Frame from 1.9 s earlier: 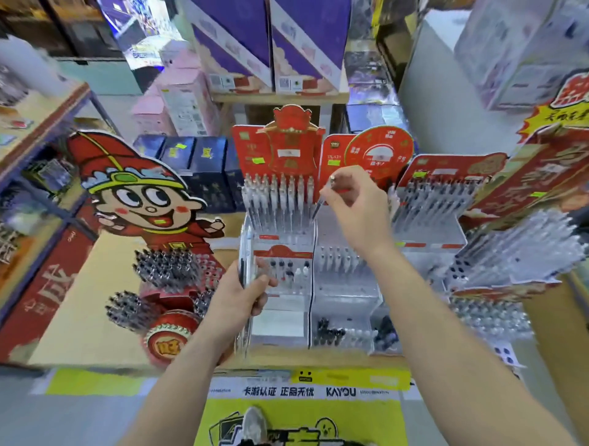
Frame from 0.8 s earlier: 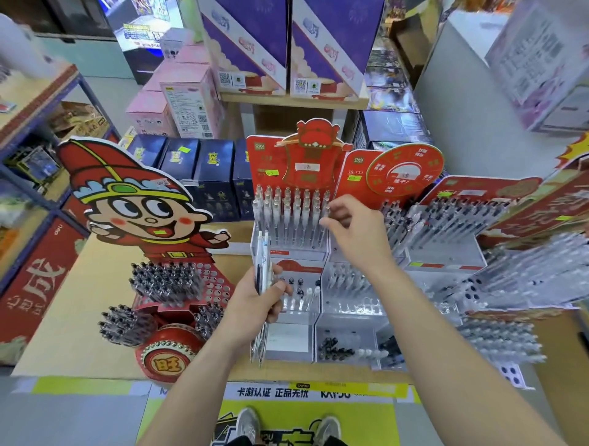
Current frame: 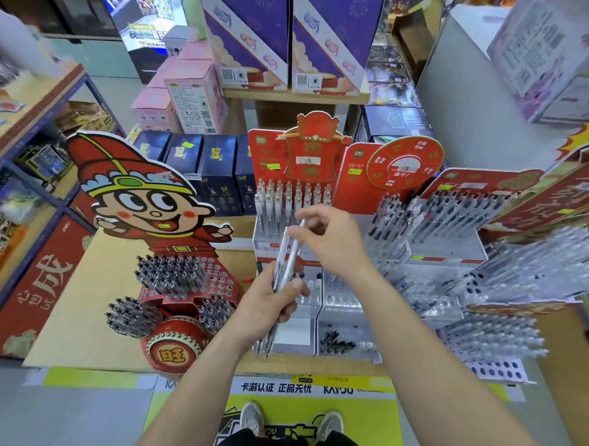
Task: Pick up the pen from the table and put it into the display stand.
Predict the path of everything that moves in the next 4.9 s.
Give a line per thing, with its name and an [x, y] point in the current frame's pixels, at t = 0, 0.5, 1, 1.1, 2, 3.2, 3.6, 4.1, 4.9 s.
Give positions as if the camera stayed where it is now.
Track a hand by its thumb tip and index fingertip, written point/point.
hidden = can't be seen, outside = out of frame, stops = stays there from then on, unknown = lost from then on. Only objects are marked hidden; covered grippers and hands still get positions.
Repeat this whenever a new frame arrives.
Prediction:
bunch of white pens: [277, 296] [275, 285] [308, 294] [316, 297] [447, 383] [453, 394] [449, 392] [449, 396] [286, 341]
white gel pen: [294, 252] [325, 238] [357, 262] [368, 267] [549, 360] [506, 363] [512, 362] hidden hidden
white gel pen: hidden hidden hidden hidden hidden hidden hidden [456, 348] [358, 242]
left hand: [300, 278]/[297, 275] [292, 263]/[299, 268] [334, 287]/[329, 289] [342, 293]/[336, 294] [468, 374]/[468, 370] [469, 375]/[464, 372] [466, 379]/[465, 376] [469, 380]/[470, 379] [291, 306]/[301, 313]
right hand: [289, 226]/[294, 216] [333, 204]/[340, 197] [360, 231]/[367, 233] [372, 237]/[380, 240] [555, 358]/[552, 348] [511, 361]/[506, 354] [514, 357]/[512, 351] [461, 335]/[461, 328] [354, 227]/[361, 221]

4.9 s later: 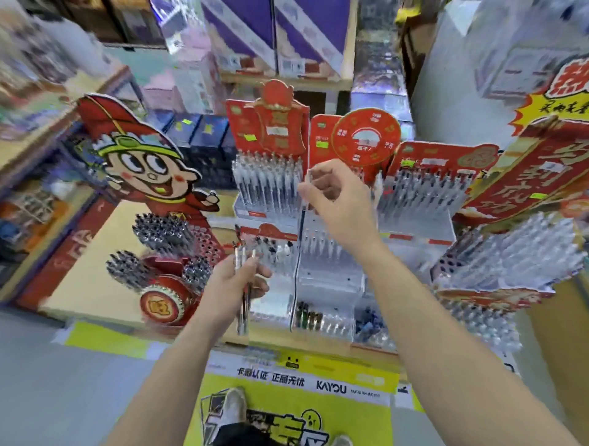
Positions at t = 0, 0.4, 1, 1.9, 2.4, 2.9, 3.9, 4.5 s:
bunch of white pens: [244, 290] [191, 250] [190, 252] [194, 245] [206, 242] [195, 239] stops
white gel pen: [305, 198] [235, 169] [236, 177] hidden hidden hidden hidden hidden
white gel pen: hidden hidden hidden [207, 231] [222, 220] [240, 169] [238, 182] hidden
left hand: [252, 259]/[262, 267] [200, 222]/[211, 233] [201, 227]/[210, 230] [211, 218]/[222, 219] [221, 220]/[233, 221] [206, 223]/[217, 231] [211, 228]/[213, 233] [215, 226]/[220, 224]
right hand: [300, 183]/[310, 180] [237, 158]/[246, 154] [237, 167]/[245, 164] [213, 208]/[212, 214] [233, 199]/[235, 203] [247, 152]/[250, 153] [236, 168]/[242, 171] [234, 187]/[242, 189]

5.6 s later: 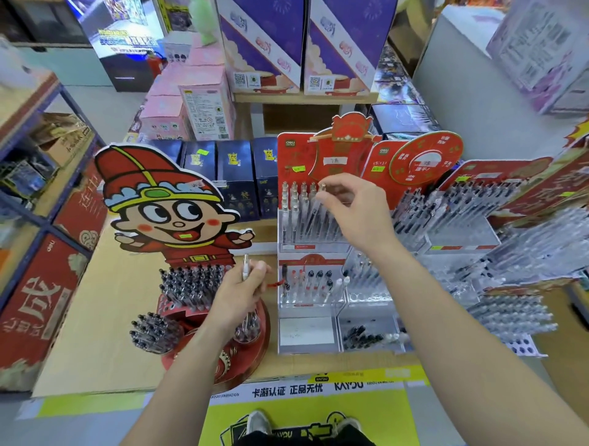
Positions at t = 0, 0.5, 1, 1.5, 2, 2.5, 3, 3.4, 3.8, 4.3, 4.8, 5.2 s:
white gel pen: [315, 210] [305, 223] hidden hidden hidden hidden hidden hidden hidden hidden hidden hidden
white gel pen: [246, 271] [252, 268] [279, 259] [328, 225] [320, 221] [313, 221] hidden hidden hidden hidden hidden hidden
left hand: [261, 263]/[271, 275] [259, 271]/[268, 273] [277, 261]/[290, 270] [286, 247]/[287, 241] [283, 235]/[274, 228] [283, 236]/[274, 227] [261, 268]/[253, 251] [140, 356]/[122, 306] outside [3, 311]/[12, 274] [101, 263]/[108, 246] [145, 248]/[149, 244]
right hand: [320, 192]/[318, 186] [306, 212]/[305, 206] [302, 233]/[303, 232] [337, 208]/[335, 195] [321, 212]/[320, 201] [315, 211]/[316, 203] [306, 244]/[318, 221] [222, 344]/[240, 294] [75, 366]/[108, 317] [64, 321]/[100, 294] [146, 254]/[159, 241] [159, 257]/[165, 249]

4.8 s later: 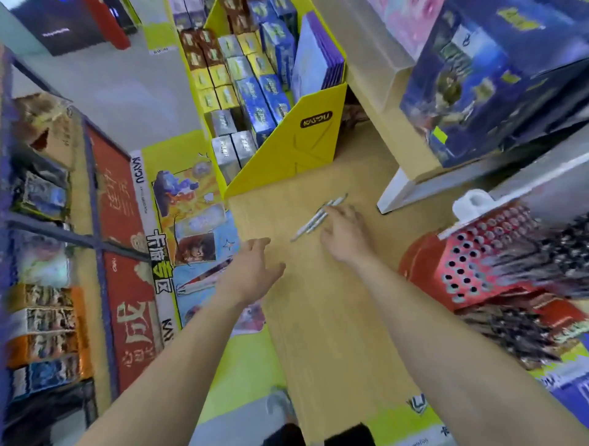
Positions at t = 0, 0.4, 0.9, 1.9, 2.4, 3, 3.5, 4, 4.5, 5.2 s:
white pen with gray tip: [327, 213] [332, 218] [333, 207] [317, 246] [303, 293] [421, 389] outside outside outside outside
white pen with blue markings: [311, 222] [320, 212] [324, 210] [307, 252] [307, 239] [399, 355] outside outside outside outside
left hand: [282, 263]/[266, 239] [310, 226]/[306, 218] [321, 222]/[313, 209] [300, 272]/[300, 276] [297, 259]/[301, 263] [368, 378]/[376, 379] outside outside outside outside
right hand: [325, 232]/[325, 210] [334, 230]/[329, 219] [351, 234]/[347, 220] [311, 245]/[317, 232] [317, 305]/[320, 303] [433, 369]/[461, 345] outside outside outside outside

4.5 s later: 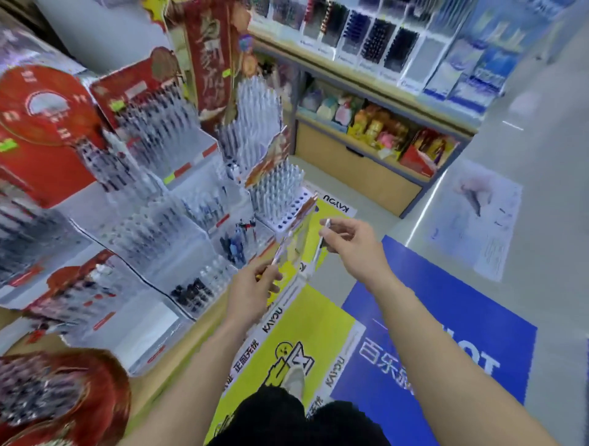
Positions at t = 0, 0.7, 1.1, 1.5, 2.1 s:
white pen with gray tip: [318, 246] [301, 182] [299, 191] [297, 195] hidden
white pen with blue markings: [280, 251] [278, 203] [284, 208] [290, 212] [315, 179]
left hand: [275, 265]/[283, 264] [288, 216]/[289, 208] [294, 218]/[296, 215] [297, 217]/[296, 212] [318, 199]/[310, 198]
right hand: [322, 230]/[319, 230] [302, 179]/[298, 177] [300, 190]/[294, 187] [299, 194]/[295, 193] [310, 174]/[311, 170]

